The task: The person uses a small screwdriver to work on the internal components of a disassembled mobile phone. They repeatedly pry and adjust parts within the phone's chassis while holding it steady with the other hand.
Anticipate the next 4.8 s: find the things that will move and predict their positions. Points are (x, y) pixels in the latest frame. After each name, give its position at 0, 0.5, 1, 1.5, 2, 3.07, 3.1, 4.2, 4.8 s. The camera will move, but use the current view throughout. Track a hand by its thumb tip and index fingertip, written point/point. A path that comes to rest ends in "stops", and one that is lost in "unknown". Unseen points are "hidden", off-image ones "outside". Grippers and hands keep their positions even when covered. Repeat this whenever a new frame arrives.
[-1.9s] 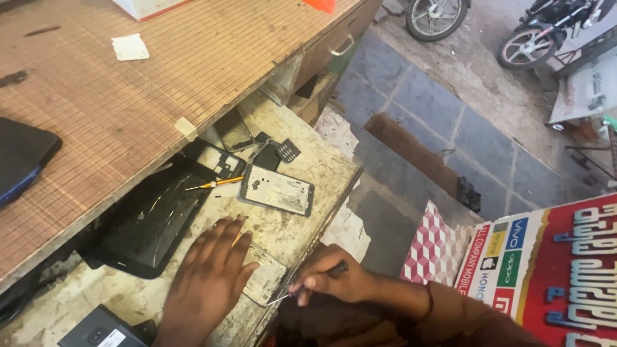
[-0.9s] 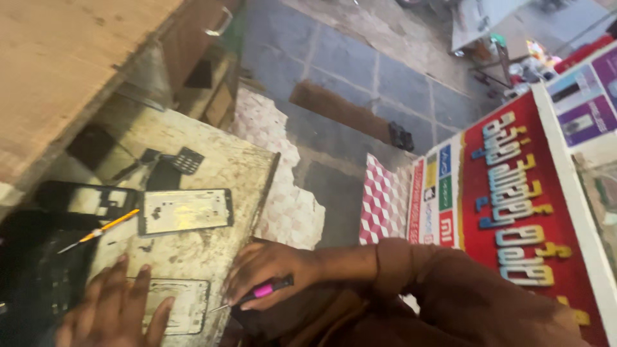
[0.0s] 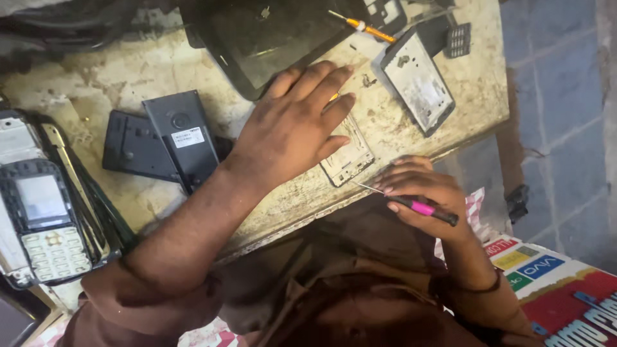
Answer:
pink and black screwdriver: (411, 203) (382, 185) (379, 176) (376, 174) (378, 175) (373, 176) (372, 176) (377, 155) (375, 160)
left hand: (342, 144)/(346, 98) (324, 113)/(333, 87) (323, 109)/(333, 86) (323, 108)/(333, 86) (321, 106)/(333, 88) (319, 107)/(341, 81) (320, 107)/(342, 81) (320, 108)/(336, 86) (321, 109)/(337, 84)
right hand: (385, 206)/(386, 192) (354, 180)/(358, 169) (350, 170)/(352, 164) (346, 170)/(351, 163) (349, 168)/(352, 163) (343, 168)/(348, 161) (343, 169)/(347, 161) (345, 153)/(353, 145) (345, 154)/(350, 149)

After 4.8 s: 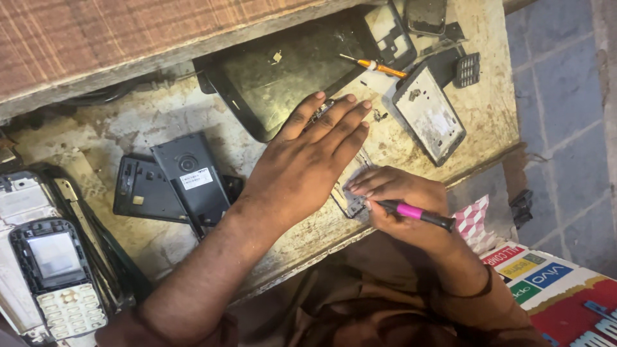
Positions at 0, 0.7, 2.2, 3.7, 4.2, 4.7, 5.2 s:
right hand: (368, 199)/(374, 196) (367, 204)/(378, 205) (365, 201)/(380, 204) (368, 206)/(381, 205) (365, 208)/(378, 207) (364, 209)/(381, 212) (365, 208)/(377, 208)

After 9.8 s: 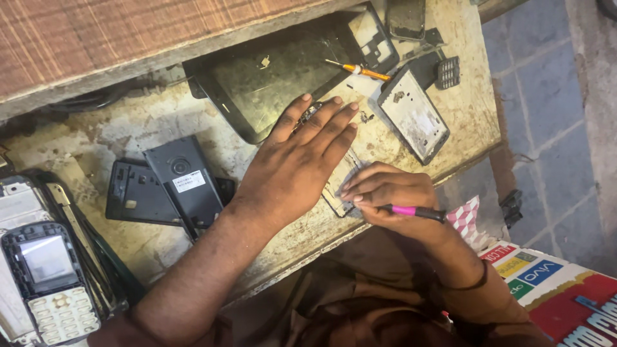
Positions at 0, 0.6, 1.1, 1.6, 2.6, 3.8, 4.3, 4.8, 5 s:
pink and black screwdriver: (394, 208) (397, 209) (391, 204) (415, 189) (372, 211) (437, 270) (401, 213) (404, 152) (370, 144)
left hand: (332, 153)/(348, 127) (332, 153)/(348, 127) (333, 156)/(347, 126) (332, 152)/(344, 122) (329, 145)/(340, 116) (330, 150)/(340, 121) (332, 145)/(325, 93) (333, 145)/(319, 82) (329, 135)/(319, 85)
right hand: (353, 203)/(364, 204) (353, 205)/(364, 204) (350, 199)/(360, 197) (434, 196)/(382, 177) (360, 216)/(353, 208) (412, 266)/(406, 246) (382, 210)/(381, 192) (385, 162)/(456, 94) (351, 152)/(395, 108)

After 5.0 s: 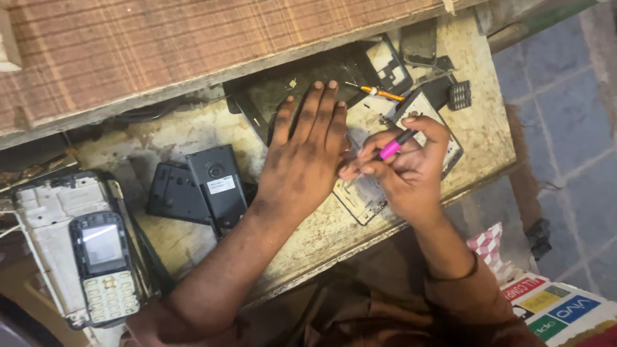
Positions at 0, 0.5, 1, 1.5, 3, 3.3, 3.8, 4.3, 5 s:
right hand: (366, 163)/(407, 122) (361, 167)/(403, 120) (360, 168)/(391, 124) (360, 166)/(390, 123) (364, 170)/(396, 126) (375, 170)/(413, 124) (368, 173)/(402, 134) (375, 168)/(412, 125) (374, 170)/(409, 129)

